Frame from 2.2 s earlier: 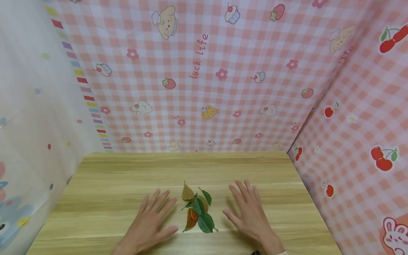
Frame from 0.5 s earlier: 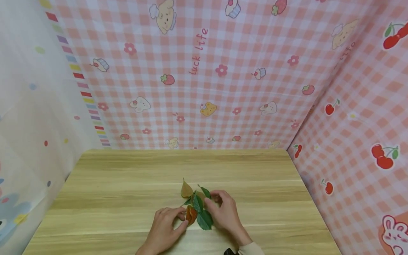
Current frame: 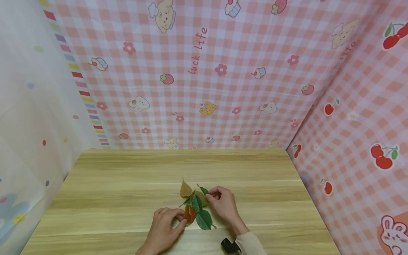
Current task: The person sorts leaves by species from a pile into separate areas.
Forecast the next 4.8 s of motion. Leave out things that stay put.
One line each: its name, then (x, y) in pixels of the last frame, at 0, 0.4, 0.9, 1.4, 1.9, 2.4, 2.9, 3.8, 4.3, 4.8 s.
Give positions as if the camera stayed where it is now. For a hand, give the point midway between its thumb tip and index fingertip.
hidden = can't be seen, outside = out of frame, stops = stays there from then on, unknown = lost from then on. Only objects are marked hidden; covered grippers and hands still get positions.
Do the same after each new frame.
reddish-brown leaf: (188, 212) (187, 212) (180, 209) (162, 201) (134, 187) (121, 184) (111, 177) stops
narrow dark green leaf: (204, 191) (204, 191) (203, 192) (203, 192) (203, 192) (203, 192) (203, 192) (207, 192) (215, 188) (223, 181)
left hand: (186, 214) (185, 214) (179, 211) (160, 200) (134, 187) (121, 182) (110, 180) stops
right hand: (206, 192) (206, 193) (207, 192) (207, 193) (207, 193) (207, 193) (207, 193) (210, 190) (218, 187) (225, 182)

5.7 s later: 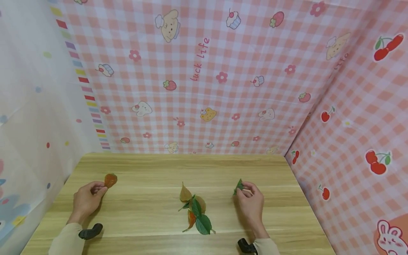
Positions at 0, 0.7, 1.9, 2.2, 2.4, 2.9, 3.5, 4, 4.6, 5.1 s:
narrow dark green leaf: (239, 186) (242, 182) (227, 181) stops
left hand: (110, 184) (110, 184) (110, 184) (110, 184) (111, 184) (112, 183) (115, 180) (143, 185) (169, 192) (181, 195)
right hand: (236, 184) (240, 184) (227, 181) (226, 181) (226, 181) (225, 179) (224, 185) (211, 197) (199, 201) (197, 203)

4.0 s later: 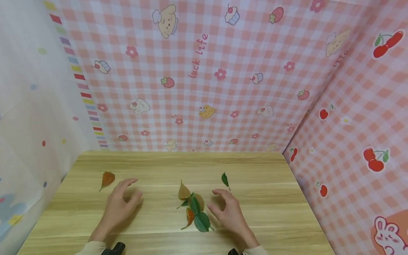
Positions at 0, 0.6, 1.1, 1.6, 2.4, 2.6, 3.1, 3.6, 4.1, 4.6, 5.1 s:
orange leaf with tan underside: (184, 192) (184, 192) (184, 192) (185, 192) (183, 189) (176, 186) (159, 182) (147, 188) (133, 184) (129, 183) (126, 182)
left hand: (142, 184) (167, 190) (179, 193) (185, 195) (180, 189) (174, 184) (158, 178) (146, 184) (135, 182) (130, 180) (127, 180)
right hand: (209, 195) (197, 199) stops

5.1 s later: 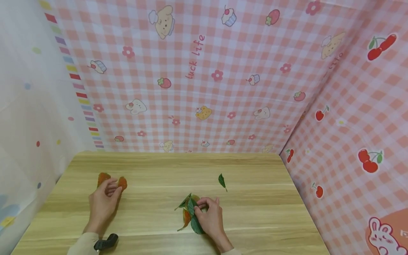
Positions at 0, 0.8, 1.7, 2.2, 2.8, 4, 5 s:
oval green leaf: (191, 205) (191, 206) (191, 205) (199, 198) (215, 194) (238, 188) (231, 181)
right hand: (195, 202) (195, 202) (195, 201) (201, 196) (216, 193) (238, 189) (231, 181)

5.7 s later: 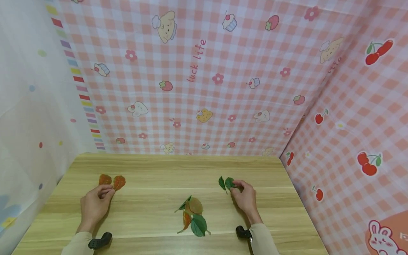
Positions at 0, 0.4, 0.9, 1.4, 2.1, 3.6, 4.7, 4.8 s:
left hand: (117, 186) (117, 186) (117, 186) (117, 186) (114, 187) (185, 222) stops
right hand: (229, 182) (230, 182) (230, 182) (229, 181) (235, 181) (197, 197) (186, 197) (186, 197)

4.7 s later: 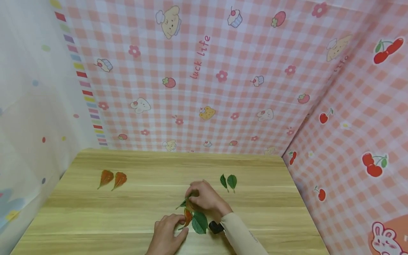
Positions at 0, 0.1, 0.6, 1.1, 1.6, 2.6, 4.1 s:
small dark green leaf: (184, 203) (184, 203) (184, 198) (189, 192) stops
bright orange leaf: (188, 216) (188, 216) (188, 216) (187, 217) (181, 214) (148, 192) (133, 183)
left hand: (188, 220) (188, 220) (188, 221) (185, 221) (179, 216) (148, 197) (133, 185)
right hand: (188, 195) (188, 194) (188, 192) (192, 187) stops

